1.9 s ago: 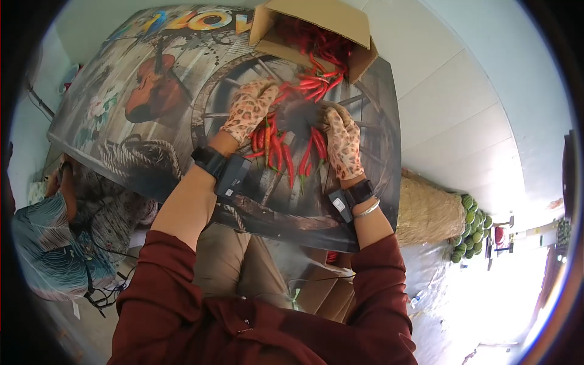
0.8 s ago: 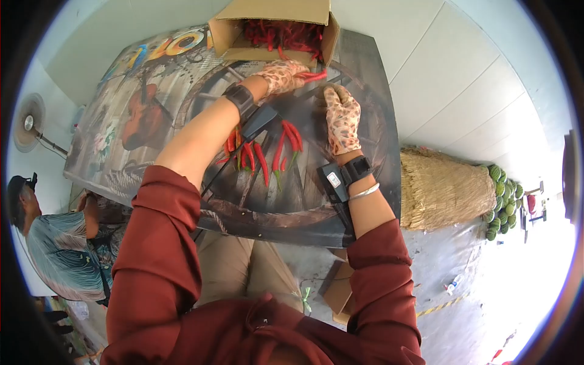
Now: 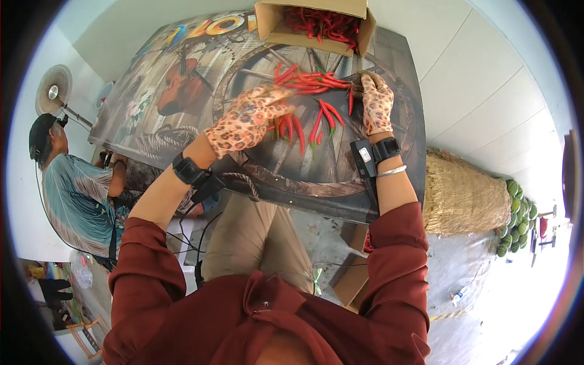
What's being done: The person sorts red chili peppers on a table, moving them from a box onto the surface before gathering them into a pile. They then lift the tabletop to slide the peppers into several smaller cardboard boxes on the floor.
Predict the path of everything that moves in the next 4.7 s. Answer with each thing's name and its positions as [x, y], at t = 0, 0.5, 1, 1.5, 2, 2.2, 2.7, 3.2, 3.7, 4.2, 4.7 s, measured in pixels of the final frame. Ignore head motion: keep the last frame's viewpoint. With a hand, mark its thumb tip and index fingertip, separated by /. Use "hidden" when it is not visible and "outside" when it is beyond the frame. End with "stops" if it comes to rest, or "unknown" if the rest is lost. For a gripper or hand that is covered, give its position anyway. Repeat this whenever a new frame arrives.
bunch of red chili peppers: [287, 128] [285, 116] [285, 106] [282, 100] [268, 80] [272, 58] [363, 75] [361, 96] stops
left hand: [267, 122]/[293, 108] [292, 125]/[275, 87] [285, 123]/[286, 84] [276, 116]/[286, 81] [271, 86]/[273, 67] [281, 54]/[281, 44] [361, 86]/[370, 56] [347, 106]/[342, 67] [268, 127]/[273, 117] [285, 88]/[281, 64] [268, 84]/[263, 66]
right hand: [365, 76]/[361, 73] [363, 76]/[359, 74] [362, 77]/[358, 75] [360, 77]/[356, 74] [360, 77]/[356, 73] [370, 75]/[363, 71] [366, 75]/[347, 70] [357, 83]/[347, 79] [360, 80]/[348, 76] stops

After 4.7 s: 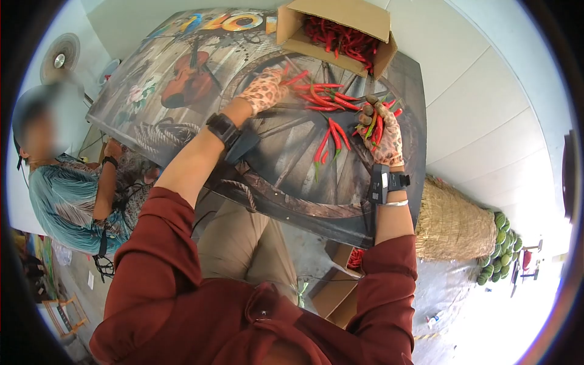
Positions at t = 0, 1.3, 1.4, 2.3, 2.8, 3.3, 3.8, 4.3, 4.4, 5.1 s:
bunch of red chili peppers: [376, 126] [374, 126] [372, 127] [378, 128] [376, 128] [375, 126] [375, 126] [376, 127] [376, 127] [393, 144]
short red chili piece: hidden hidden [245, 104] [245, 104] [245, 104] [257, 101] hidden hidden hidden hidden
left hand: [283, 94]/[280, 73] [302, 59]/[299, 56] [330, 70]/[323, 65] [317, 91]/[317, 80] [237, 91]/[253, 76] [254, 106]/[257, 91] [315, 93]/[315, 71] [323, 110]/[328, 88] [322, 111]/[325, 90] [325, 110]/[321, 91]
right hand: [382, 106]/[370, 100] [375, 107]/[364, 100] [376, 108]/[366, 100] [379, 106]/[371, 104] [380, 105]/[371, 104] [382, 106]/[372, 103] [380, 106]/[373, 103] [381, 106]/[371, 104] [382, 105]/[372, 104] [378, 146]/[394, 125]

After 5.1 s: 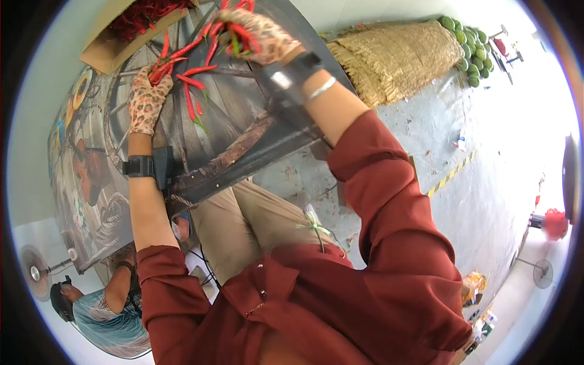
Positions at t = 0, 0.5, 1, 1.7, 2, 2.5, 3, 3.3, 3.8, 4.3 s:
bunch of red chili peppers: [237, 36] [400, 118] hidden hidden hidden hidden hidden hidden hidden hidden
bunch of red chili peppers: [162, 68] [161, 71] [161, 70] [148, 77] [143, 80] [145, 82] [147, 83] [146, 81] [144, 79] [154, 75]
small bunch of red chili peppers: [192, 93] [192, 93] [192, 93] [192, 93] [192, 93] [192, 93] [191, 90] [181, 93] [165, 41] [171, 54]
left hand: [168, 76]/[154, 67] [166, 74]/[152, 65] [166, 79]/[152, 70] [161, 86]/[149, 75] [158, 84]/[149, 79] [158, 87]/[149, 79] [161, 89]/[149, 80] [160, 87]/[147, 77] [160, 88]/[150, 79] [163, 86]/[152, 76]
right hand: [226, 52]/[220, 24] [394, 108]/[389, 108] [358, 125]/[366, 117] [209, 32]/[207, 27] [203, 32]/[201, 25] [207, 52]/[204, 44] [184, 93]/[190, 64] [179, 106]/[176, 76] [173, 48]/[162, 38] [176, 59]/[170, 47]

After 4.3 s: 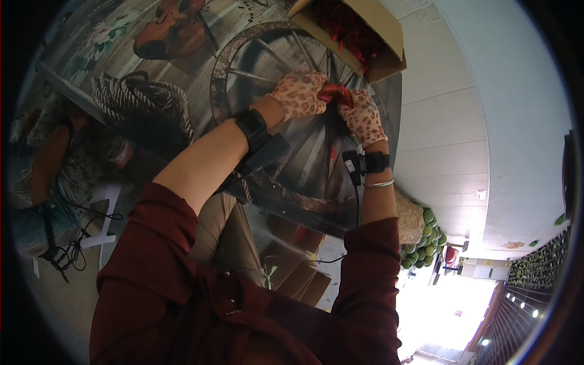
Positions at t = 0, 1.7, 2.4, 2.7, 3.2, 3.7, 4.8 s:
bunch of red chili peppers: [330, 94] [355, 93] [379, 180] [386, 263] hidden hidden hidden
small bunch of red chili peppers: [344, 97] [359, 93] [379, 181] [387, 263] hidden hidden hidden
left hand: [320, 105]/[320, 85] [345, 107]/[348, 81] [295, 70]/[314, 59] [290, 59]/[306, 52] [335, 115]/[336, 99] [327, 256]/[347, 235] [295, 11]/[293, 7]
right hand: [343, 105]/[347, 91] [349, 88]/[343, 83] [391, 171]/[386, 165] [398, 259]/[397, 250] [330, 237]/[341, 237] [397, 231]/[399, 225] [373, 67]/[372, 72]

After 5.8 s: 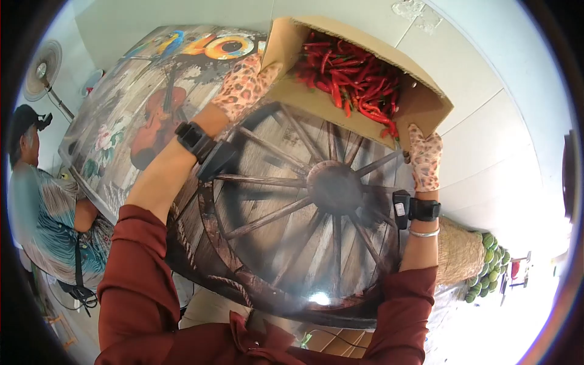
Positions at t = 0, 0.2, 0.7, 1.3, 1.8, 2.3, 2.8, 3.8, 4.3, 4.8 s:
open brown cardboard box: [354, 78] [355, 82] [350, 91] [347, 78] [357, 77] [366, 87] [373, 96] [384, 89] [377, 83] [384, 86]
large heap of red chili peppers: [350, 78] [351, 86] [368, 123] [366, 134] [346, 133] [343, 148] [343, 147] [331, 142] stops
left hand: [273, 81]/[275, 58] [302, 96]/[291, 78] [351, 73]/[354, 67] [335, 114]/[340, 92] [342, 117]/[349, 99] [351, 104]/[357, 96] [361, 98]/[364, 87] [271, 93]/[281, 85] [259, 100]/[254, 86] [251, 104]/[247, 88]
right hand: [414, 124]/[411, 127] [407, 130]/[405, 133] [386, 148]/[387, 147] [387, 141]/[390, 136] [395, 143]/[407, 129] [399, 144]/[405, 137] [408, 144]/[414, 133] [415, 142]/[416, 140] [423, 137]/[428, 130] [430, 140]/[427, 138]

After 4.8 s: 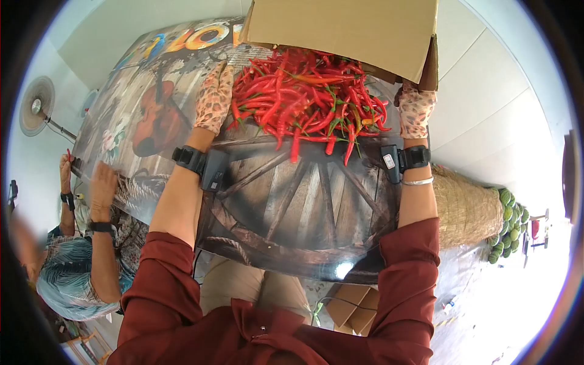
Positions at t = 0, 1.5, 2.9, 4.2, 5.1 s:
open brown cardboard box: [342, 32] [442, 37] [436, 290] [398, 266] [404, 264]
left hand: [228, 79]/[224, 66] [233, 88]/[237, 72] [348, 281]/[378, 260] [348, 272]/[374, 252] [345, 271]/[372, 250]
right hand: [407, 77]/[405, 77] [437, 73]/[437, 74] [436, 298]/[433, 298] [380, 293]/[379, 292] [389, 286]/[396, 290]

